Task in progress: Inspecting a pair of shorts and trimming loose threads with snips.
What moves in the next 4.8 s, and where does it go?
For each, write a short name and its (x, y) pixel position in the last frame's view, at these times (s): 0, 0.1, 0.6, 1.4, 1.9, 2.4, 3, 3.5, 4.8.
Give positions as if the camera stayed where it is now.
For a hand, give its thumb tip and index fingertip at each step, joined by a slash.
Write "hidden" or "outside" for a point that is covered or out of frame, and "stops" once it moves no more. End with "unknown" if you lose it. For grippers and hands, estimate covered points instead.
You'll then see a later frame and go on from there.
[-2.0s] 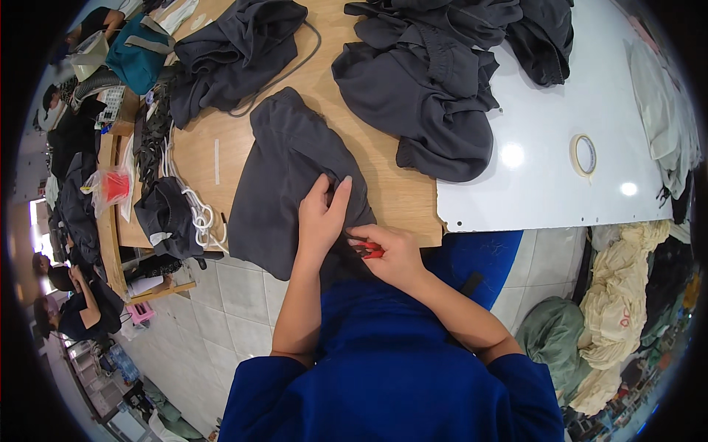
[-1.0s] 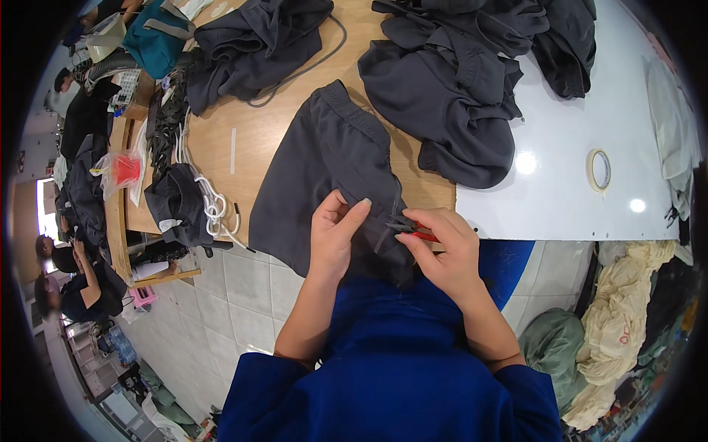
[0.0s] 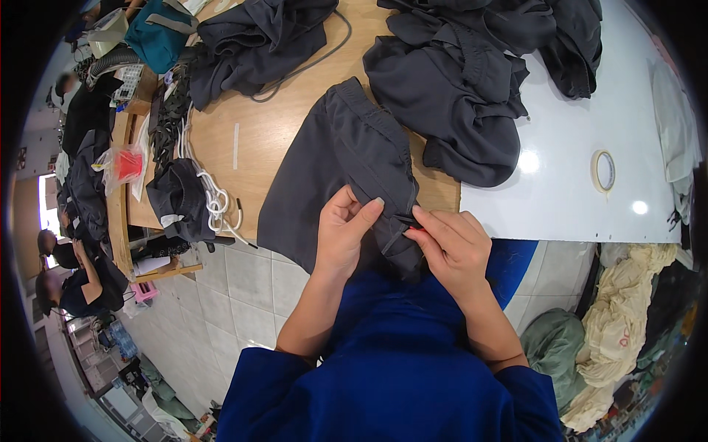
dark gray shorts: (337, 169) (338, 169) (338, 170) (338, 170) (338, 171) (340, 170) (345, 184) (350, 184) (357, 174)
red thread snips: (418, 227) (418, 227) (418, 227) (415, 226) (427, 232) (424, 221) (422, 209) (413, 212) (472, 204)
right hand: (411, 233)/(419, 211) (411, 233)/(420, 211) (410, 235)/(419, 212) (410, 234)/(418, 212) (409, 240)/(418, 213) (421, 231)/(424, 196) (408, 212)/(410, 185) (405, 214)/(411, 188) (441, 208)/(461, 175)

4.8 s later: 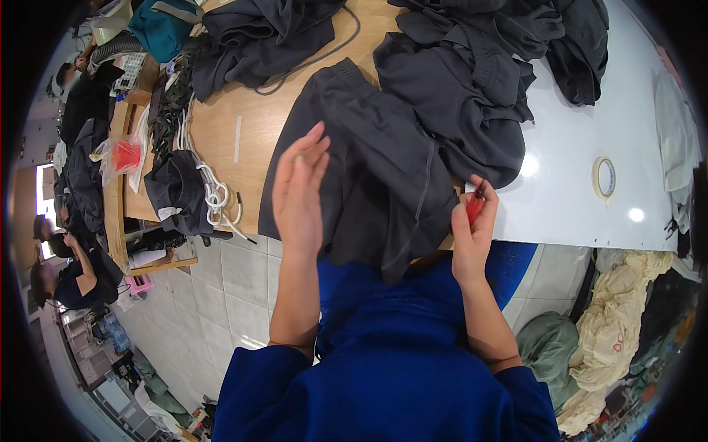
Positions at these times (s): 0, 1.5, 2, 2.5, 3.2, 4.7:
dark gray shorts: (360, 171) (351, 169) (348, 168) (350, 168) (348, 169) (327, 183)
red thread snips: (475, 206) (450, 230) (439, 224) (444, 233) (443, 228) (397, 192)
left hand: (301, 163)/(312, 137) (408, 228)/(411, 213) (408, 229)/(411, 212) (405, 230)/(412, 206) (393, 225)/(400, 205) (276, 195)/(307, 174)
right hand: (444, 208)/(464, 175) (446, 231)/(452, 212) (439, 230)/(442, 213) (438, 236)/(443, 215) (440, 232)/(446, 213) (394, 207)/(393, 173)

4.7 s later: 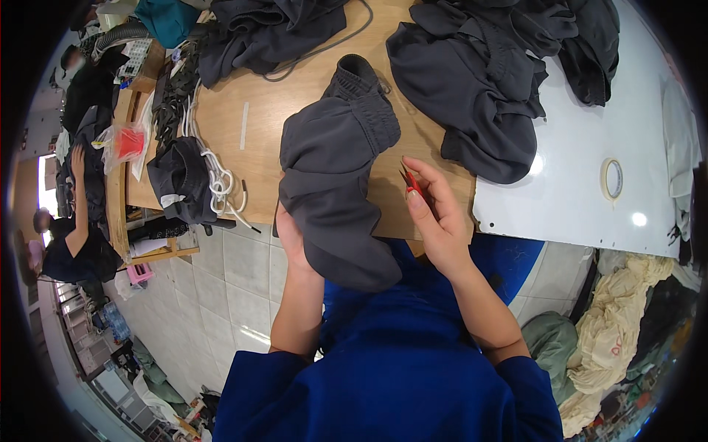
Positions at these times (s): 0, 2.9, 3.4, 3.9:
dark gray shorts: (337, 171) (373, 154) (382, 156) (384, 145)
red thread snips: (410, 182) hidden (452, 264) (497, 246)
left hand: (285, 181)/(318, 161) (366, 235)/(367, 220) (408, 236)/(415, 221) (441, 237)/(441, 226)

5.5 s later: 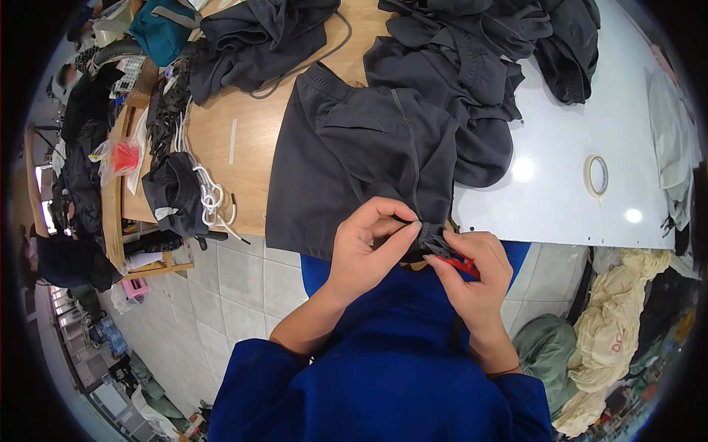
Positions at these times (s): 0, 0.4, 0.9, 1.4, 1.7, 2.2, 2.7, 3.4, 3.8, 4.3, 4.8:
red thread snips: (457, 262) (454, 259) (480, 223) (478, 204) (496, 238) (457, 269) (458, 232) (466, 240) (459, 241) (452, 244) (477, 250)
left hand: (412, 228)/(411, 215) (413, 230)/(410, 215) (370, 210)/(353, 189) (355, 229)/(385, 203) (350, 194)/(392, 186) (382, 200)/(405, 193) (405, 222)/(411, 206) (408, 222)/(410, 205) (415, 226)/(416, 209) (417, 228)/(419, 210) (400, 214)/(415, 203)
right hand: (431, 258)/(448, 236) (431, 252)/(446, 235) (452, 220)/(448, 220) (454, 188)/(456, 203) (463, 216)/(474, 197) (427, 246)/(439, 234) (445, 239)/(459, 205) (449, 245)/(460, 213) (443, 248)/(453, 214) (442, 249)/(449, 220) (438, 248)/(461, 211)

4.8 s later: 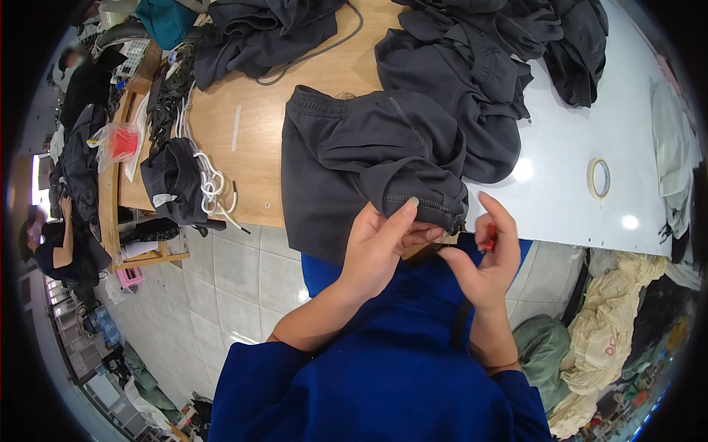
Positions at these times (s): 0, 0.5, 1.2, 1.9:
red thread snips: (487, 244) (456, 285) (462, 230) (458, 231)
right hand: (447, 241)/(473, 205) (417, 289)/(435, 253) (453, 235)/(468, 208) (453, 236)/(466, 216)

